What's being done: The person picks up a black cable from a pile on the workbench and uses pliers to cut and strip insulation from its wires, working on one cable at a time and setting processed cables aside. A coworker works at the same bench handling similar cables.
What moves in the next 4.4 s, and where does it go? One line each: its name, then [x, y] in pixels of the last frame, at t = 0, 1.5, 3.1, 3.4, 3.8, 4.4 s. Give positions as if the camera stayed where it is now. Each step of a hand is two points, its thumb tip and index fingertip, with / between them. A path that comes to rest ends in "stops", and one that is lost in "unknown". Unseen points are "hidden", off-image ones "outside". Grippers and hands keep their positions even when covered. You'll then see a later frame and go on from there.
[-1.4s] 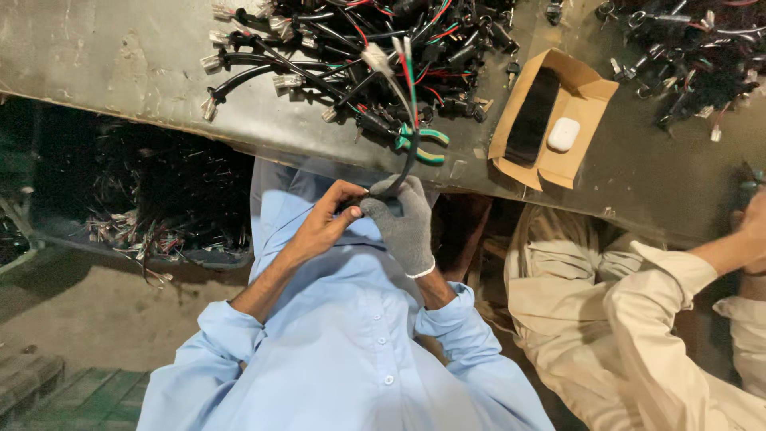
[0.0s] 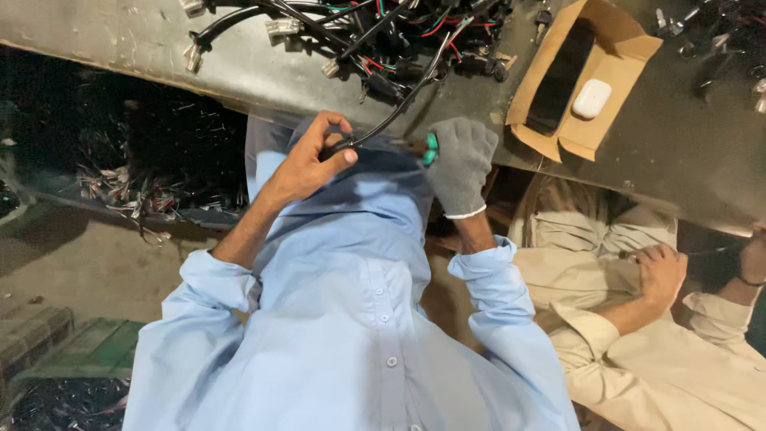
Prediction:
green-handled pliers: [429, 150] [378, 191] [382, 170] [415, 108] [423, 111] [423, 111]
black cable with connector: [396, 111] [413, 126] [327, 105] hidden hidden hidden
left hand: [357, 158]/[353, 133] [364, 177]/[351, 148] [314, 162]/[292, 143] [257, 108]/[214, 84] [402, 1]/outside [332, 132]/[309, 125]
right hand: [426, 134]/[436, 125] [364, 196]/[374, 187] [373, 170]/[378, 149] [392, 119]/[420, 87] [452, 110]/[487, 83] [388, 177]/[384, 166]

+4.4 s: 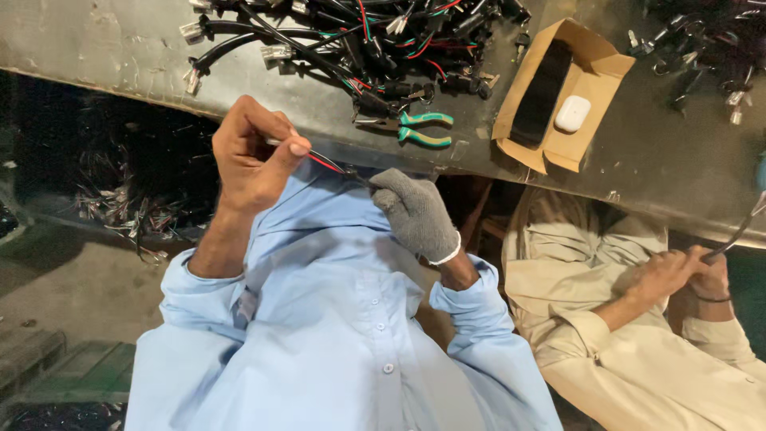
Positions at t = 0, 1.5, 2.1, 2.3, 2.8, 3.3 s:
green-handled pliers: [408, 128] [408, 128] [408, 128] [405, 148] [370, 197] [372, 197]
black cable with connector: [346, 172] [442, 144] [416, 137] [396, 123] [408, 139] [401, 135]
left hand: [320, 149]/[298, 142] [365, 190]/[371, 176] [361, 177]/[365, 165] [346, 175]/[343, 153] [351, 196]/[349, 183] [351, 188]/[344, 171]
right hand: [376, 190]/[372, 180] [365, 191]/[372, 181] [376, 176]/[379, 168] [396, 140]/[403, 130] [356, 196]/[359, 172] [358, 203]/[365, 191]

